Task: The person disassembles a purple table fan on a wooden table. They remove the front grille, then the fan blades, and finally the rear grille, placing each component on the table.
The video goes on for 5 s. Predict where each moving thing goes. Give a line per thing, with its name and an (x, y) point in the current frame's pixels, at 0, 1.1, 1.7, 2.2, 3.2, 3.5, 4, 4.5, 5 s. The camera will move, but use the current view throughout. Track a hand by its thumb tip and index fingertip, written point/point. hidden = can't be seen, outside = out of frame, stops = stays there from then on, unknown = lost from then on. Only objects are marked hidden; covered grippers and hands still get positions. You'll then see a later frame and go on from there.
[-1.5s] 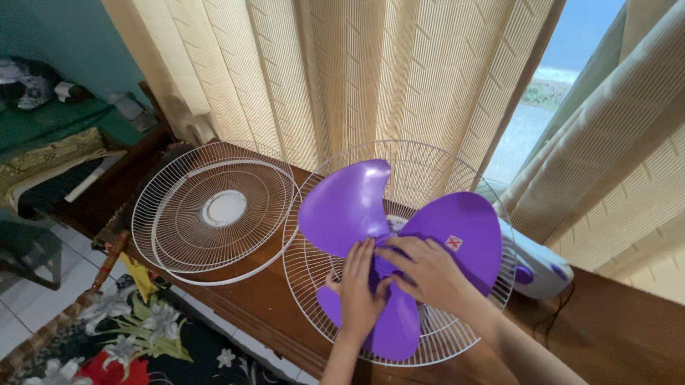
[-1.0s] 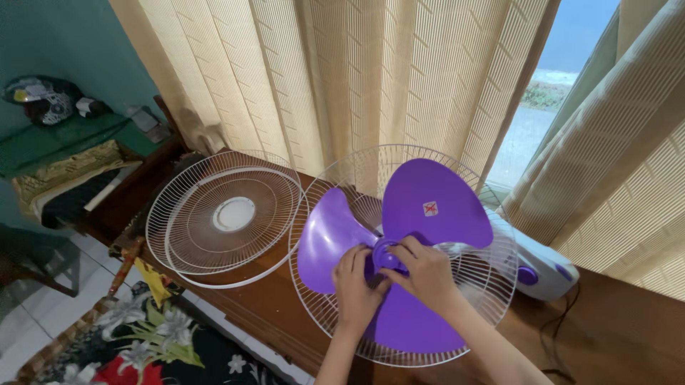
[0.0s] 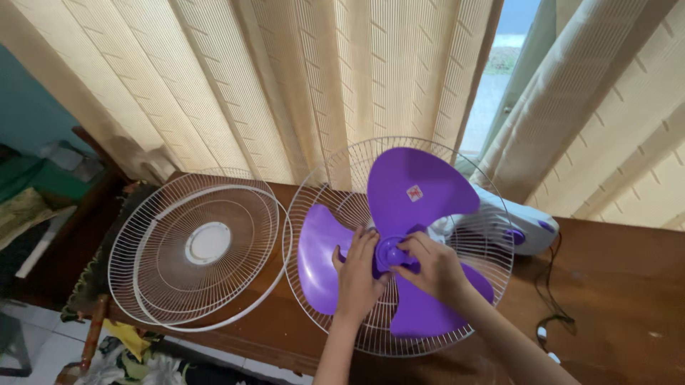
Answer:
left hand: (392, 272)/(378, 236) (396, 280)/(371, 241) (401, 280)/(371, 244) (391, 277)/(371, 254) (393, 270)/(384, 232) (392, 269)/(382, 231) (385, 276)/(383, 235) (391, 276)/(378, 236) (393, 278)/(375, 238)
right hand: (395, 268)/(401, 247) (394, 275)/(397, 241) (388, 270)/(399, 250) (402, 276)/(382, 252) (404, 267)/(388, 249) (391, 269)/(396, 247) (405, 266)/(388, 253) (405, 273)/(391, 248) (394, 268)/(402, 239)

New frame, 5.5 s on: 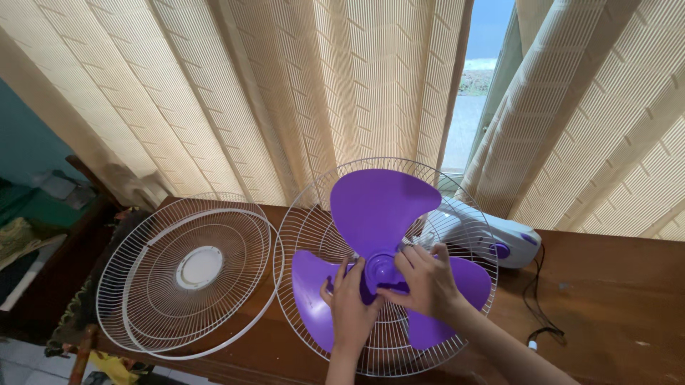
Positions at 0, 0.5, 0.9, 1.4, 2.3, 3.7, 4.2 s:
right hand: (385, 291)/(397, 262) (382, 291)/(382, 261) (391, 290)/(372, 270) (385, 294)/(377, 256) (396, 288)/(367, 270) (380, 288)/(390, 256) (384, 292)/(388, 261)

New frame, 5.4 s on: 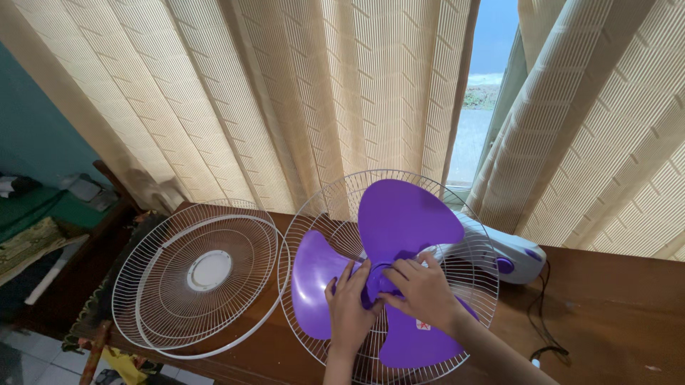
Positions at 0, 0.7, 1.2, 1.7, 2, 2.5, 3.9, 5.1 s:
round purple blade cap: (384, 281) (386, 289) (297, 343) (200, 323) (199, 308) (203, 312) (194, 323) (194, 323)
left hand: (382, 303)/(368, 263) (371, 299)/(368, 289) (290, 348)/(288, 344) (181, 336)/(175, 330) (188, 316)/(184, 313) (192, 317)/(186, 316) (372, 286)/(358, 261) (380, 286)/(365, 277)
right hand: (383, 297)/(386, 273) (398, 301)/(391, 278) (315, 338)/(303, 331) (213, 317)/(210, 309) (210, 304)/(207, 293) (210, 311)/(209, 306) (389, 288)/(400, 271) (384, 288)/(397, 269)

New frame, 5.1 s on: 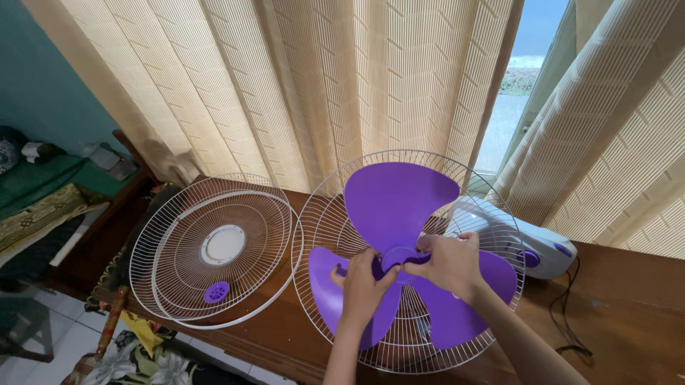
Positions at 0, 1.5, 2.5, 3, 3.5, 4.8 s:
purple three-blade fan propeller: (400, 262) (403, 265) (402, 266) (402, 272) (401, 275) (205, 225)
left hand: (400, 268)/(384, 259) (400, 270)/(386, 271) (395, 275)/(378, 268) (392, 278)/(379, 266) (389, 282)/(378, 270) (121, 297)/(124, 301)
right hand: (404, 271)/(418, 253) (411, 273)/(419, 249) (410, 287)/(411, 281) (413, 294)/(410, 280) (412, 299)/(411, 290) (221, 226)/(225, 222)

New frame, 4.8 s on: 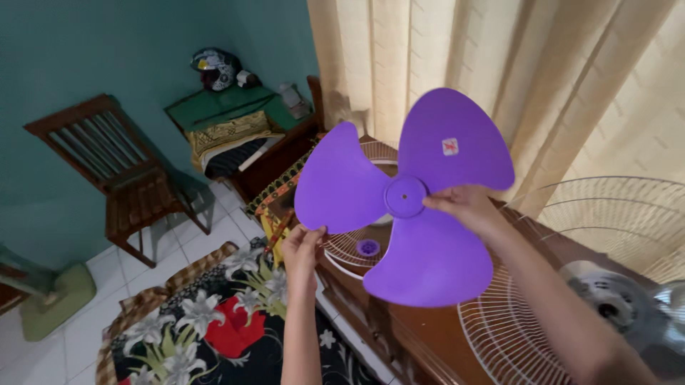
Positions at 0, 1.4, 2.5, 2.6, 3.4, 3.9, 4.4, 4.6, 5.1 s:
purple three-blade fan propeller: (406, 197) (376, 201) (376, 211) stops
white plastic grille lock nut: (607, 310) (607, 310) (607, 310) (607, 310) (615, 342) (614, 342) stops
left hand: (319, 228)/(319, 232) (342, 240)/(345, 243) (555, 332)/(554, 306) (571, 350)/(571, 310) outside/(592, 301) (619, 366)/(587, 302) (603, 360)/(587, 300) (589, 358)/(588, 298) (581, 359)/(590, 281)
right hand: (428, 205)/(426, 202) (388, 204)/(389, 202) (623, 323)/(626, 297) (674, 347)/(681, 316) (605, 364)/(615, 321) (595, 359)/(613, 322) (594, 355)/(616, 320) (591, 351)/(630, 318) (582, 337)/(622, 318)

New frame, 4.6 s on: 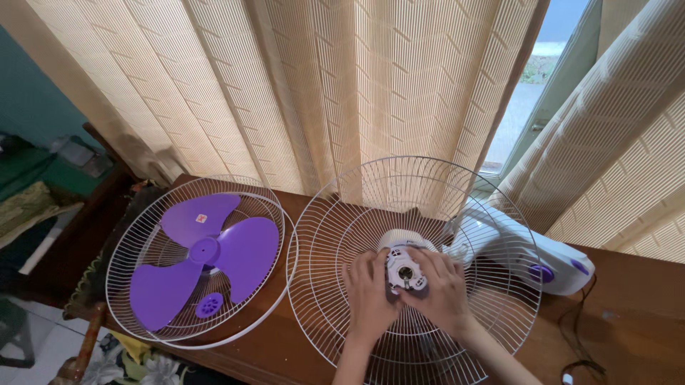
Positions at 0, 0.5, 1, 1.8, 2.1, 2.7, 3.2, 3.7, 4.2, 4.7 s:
left hand: (403, 297)/(383, 251) (398, 301)/(379, 237) (402, 303)/(381, 238) (401, 299)/(379, 237) (403, 303)/(380, 237) (400, 296)/(381, 241) (399, 299)/(389, 253) (401, 296)/(384, 254) (400, 298)/(390, 265) (401, 297)/(386, 272)

